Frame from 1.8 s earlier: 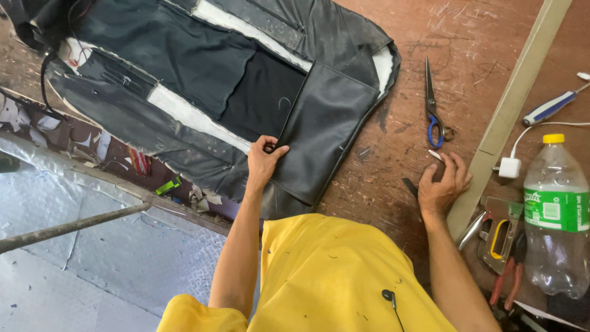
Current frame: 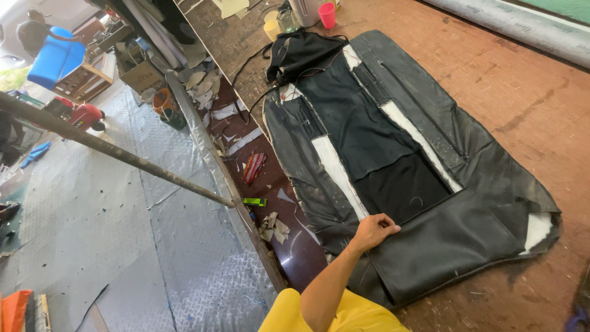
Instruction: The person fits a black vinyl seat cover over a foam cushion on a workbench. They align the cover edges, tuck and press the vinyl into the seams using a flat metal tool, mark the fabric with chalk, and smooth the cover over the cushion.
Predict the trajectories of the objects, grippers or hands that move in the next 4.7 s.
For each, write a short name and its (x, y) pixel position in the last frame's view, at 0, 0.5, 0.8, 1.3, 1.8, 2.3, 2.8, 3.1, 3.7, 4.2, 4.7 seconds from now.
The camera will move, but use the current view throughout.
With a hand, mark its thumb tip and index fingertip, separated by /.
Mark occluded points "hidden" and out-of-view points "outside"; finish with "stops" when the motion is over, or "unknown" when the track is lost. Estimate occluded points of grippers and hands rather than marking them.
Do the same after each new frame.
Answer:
black vinyl seat cover: (392, 161) (392, 161) (392, 161) (392, 161) (392, 161) (392, 161) (392, 161) (392, 161) (389, 153) (389, 146) (399, 150)
flat metal blade: outside outside outside outside outside outside outside outside (457, 324) (482, 299) (510, 238)
left hand: (401, 228)/(394, 226) (403, 232)/(397, 224) (408, 236)/(400, 224) (404, 239)/(398, 229) (400, 239)/(391, 231) (399, 239)/(390, 233) (401, 235)/(395, 232) (404, 236)/(398, 224) (472, 256)/(515, 263) (468, 259)/(471, 245) (474, 261)/(468, 246)

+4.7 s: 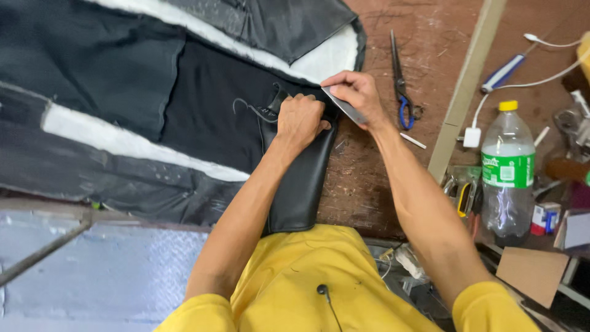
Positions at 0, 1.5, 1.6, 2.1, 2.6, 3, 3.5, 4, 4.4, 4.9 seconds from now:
black vinyl seat cover: (166, 90) (229, 104) (227, 106) (228, 106) (225, 106) (231, 113) (235, 118) stops
flat metal blade: (344, 105) (351, 125) (350, 126) (344, 121) (343, 123) (349, 129) (347, 129) (343, 128) (347, 133) (341, 126)
left hand: (327, 127)/(315, 116) (330, 130)/(319, 121) (330, 130)/(318, 121) (329, 134)/(317, 127) (331, 130)/(324, 122) (332, 131)/(323, 124) (330, 134)/(321, 126) (325, 138)/(316, 131) (325, 137)/(315, 130) (320, 142)/(310, 136)
right hand: (332, 92)/(324, 87) (334, 113)/(329, 108) (334, 114)/(329, 109) (329, 109)/(326, 103) (332, 109)/(325, 108) (334, 114)/(322, 109) (334, 113)/(320, 104) (332, 115)/(319, 102) (332, 121)/(317, 109) (329, 114)/(318, 97)

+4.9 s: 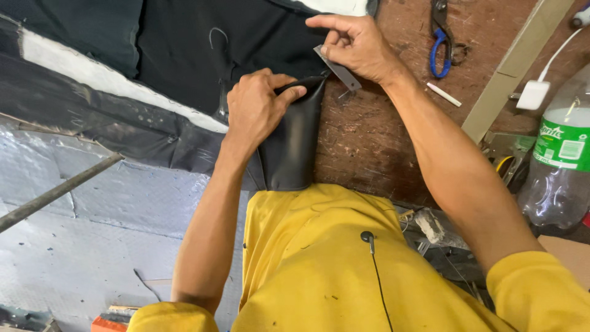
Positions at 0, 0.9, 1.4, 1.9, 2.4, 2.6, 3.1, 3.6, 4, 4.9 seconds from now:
black vinyl seat cover: (163, 53) (161, 57) (159, 59) (161, 60) (157, 58) (158, 58) (158, 56) (157, 58) (157, 53) (143, 46)
flat metal blade: (338, 69) (346, 87) (341, 91) (342, 92) (342, 81) (347, 85) (343, 96) (342, 102) (337, 99) (358, 75)
left hand: (303, 90)/(293, 81) (310, 91)/(301, 85) (307, 95)/(298, 89) (306, 97)/(295, 89) (292, 90)/(286, 79) (304, 78)/(307, 62) (307, 97)/(309, 83) (311, 99)/(304, 93) (308, 100)/(302, 94) (261, 118)/(230, 101)
right hand: (323, 51)/(310, 26) (328, 69)/(308, 47) (325, 70)/(306, 45) (323, 75)/(304, 45) (328, 61)/(316, 22) (336, 65)/(327, 26) (329, 75)/(316, 37) (327, 81)/(309, 50) (323, 81)/(309, 43) (359, 57)/(352, 38)

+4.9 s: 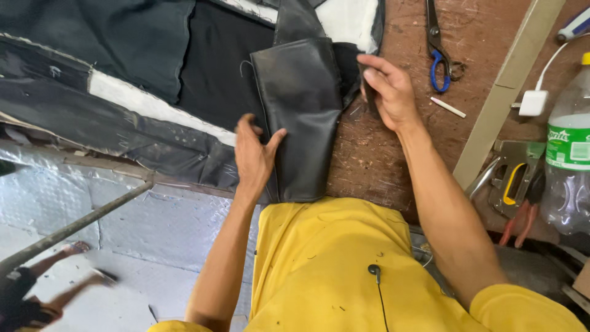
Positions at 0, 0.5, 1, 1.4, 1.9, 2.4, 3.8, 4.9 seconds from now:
black vinyl seat cover: (189, 72) (176, 69) (164, 51) (160, 54) (161, 57) (159, 57) (151, 62) (145, 54)
flat metal blade: (367, 89) (381, 153) (381, 162) (381, 164) (382, 161) (380, 160) (388, 159) (386, 158)
left hand: (282, 130)/(255, 116) (256, 65)/(247, 61) (251, 73)/(243, 71) (249, 74)/(242, 72) (246, 76)/(241, 74) (247, 75)/(242, 74) (240, 75)/(235, 74) (238, 74)/(233, 72)
right hand: (367, 74)/(360, 60) (383, 137)/(380, 128) (371, 154)/(387, 146) (375, 154)/(390, 147) (378, 156)/(388, 147) (377, 155)/(387, 146) (383, 159)/(389, 151) (382, 158)/(388, 149)

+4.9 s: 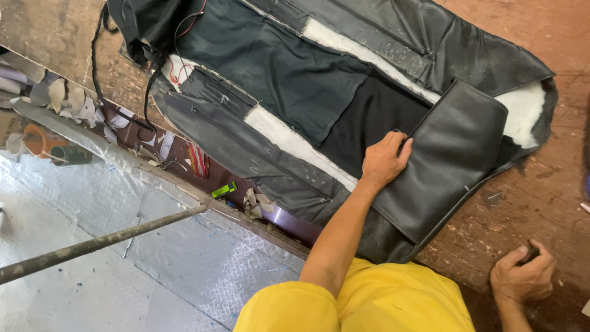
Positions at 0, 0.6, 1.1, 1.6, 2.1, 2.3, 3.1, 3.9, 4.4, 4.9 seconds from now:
black vinyl seat cover: (332, 106) (332, 103) (332, 102) (333, 101) (330, 97) (344, 93) (375, 96) (372, 90) (353, 103) (378, 115)
flat metal blade: (529, 255) (528, 256) (528, 254) (529, 253) (530, 254) (528, 254) (526, 258) (525, 257) (528, 223) (500, 187)
left hand: (412, 140)/(406, 137) (411, 140)/(405, 138) (410, 139)/(404, 138) (411, 140)/(405, 138) (411, 138)/(405, 135) (429, 150)/(435, 133) (474, 179)/(484, 175) (481, 184)/(482, 178) (481, 183)/(474, 170) (481, 179)/(470, 174)
right hand: (523, 253)/(531, 246) (523, 252)/(532, 246) (524, 249)/(531, 244) (523, 249)/(531, 245) (526, 246)/(537, 240) (528, 248)/(538, 242) (527, 252)/(540, 246) (528, 251)/(541, 245) (535, 219)/(526, 202) (489, 173)/(481, 161)

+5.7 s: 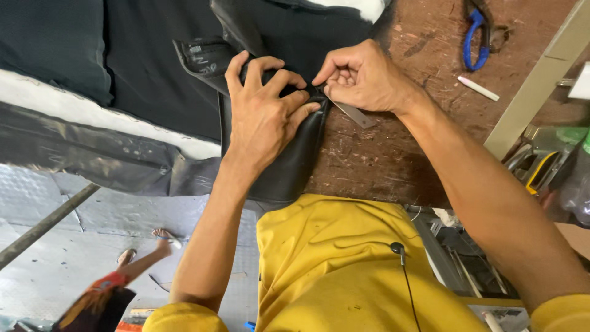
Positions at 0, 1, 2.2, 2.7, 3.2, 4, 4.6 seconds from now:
black vinyl seat cover: (161, 74) (163, 83) (165, 88) (147, 58) (136, 58) (153, 75) (162, 82)
flat metal blade: (348, 110) (336, 105) (334, 112) (335, 116) (343, 77) (341, 120) (334, 118)
left hand: (315, 108)/(306, 97) (301, 120)/(290, 110) (299, 123)/(297, 112) (297, 122)/(295, 113) (302, 118)/(310, 99) (306, 118)/(308, 110) (298, 128)/(297, 120)
right hand: (329, 88)/(320, 85) (320, 87)/(313, 79) (317, 93)/(300, 67) (316, 97)/(295, 68) (328, 60)/(318, 48) (318, 97)/(313, 97) (315, 99)/(303, 88)

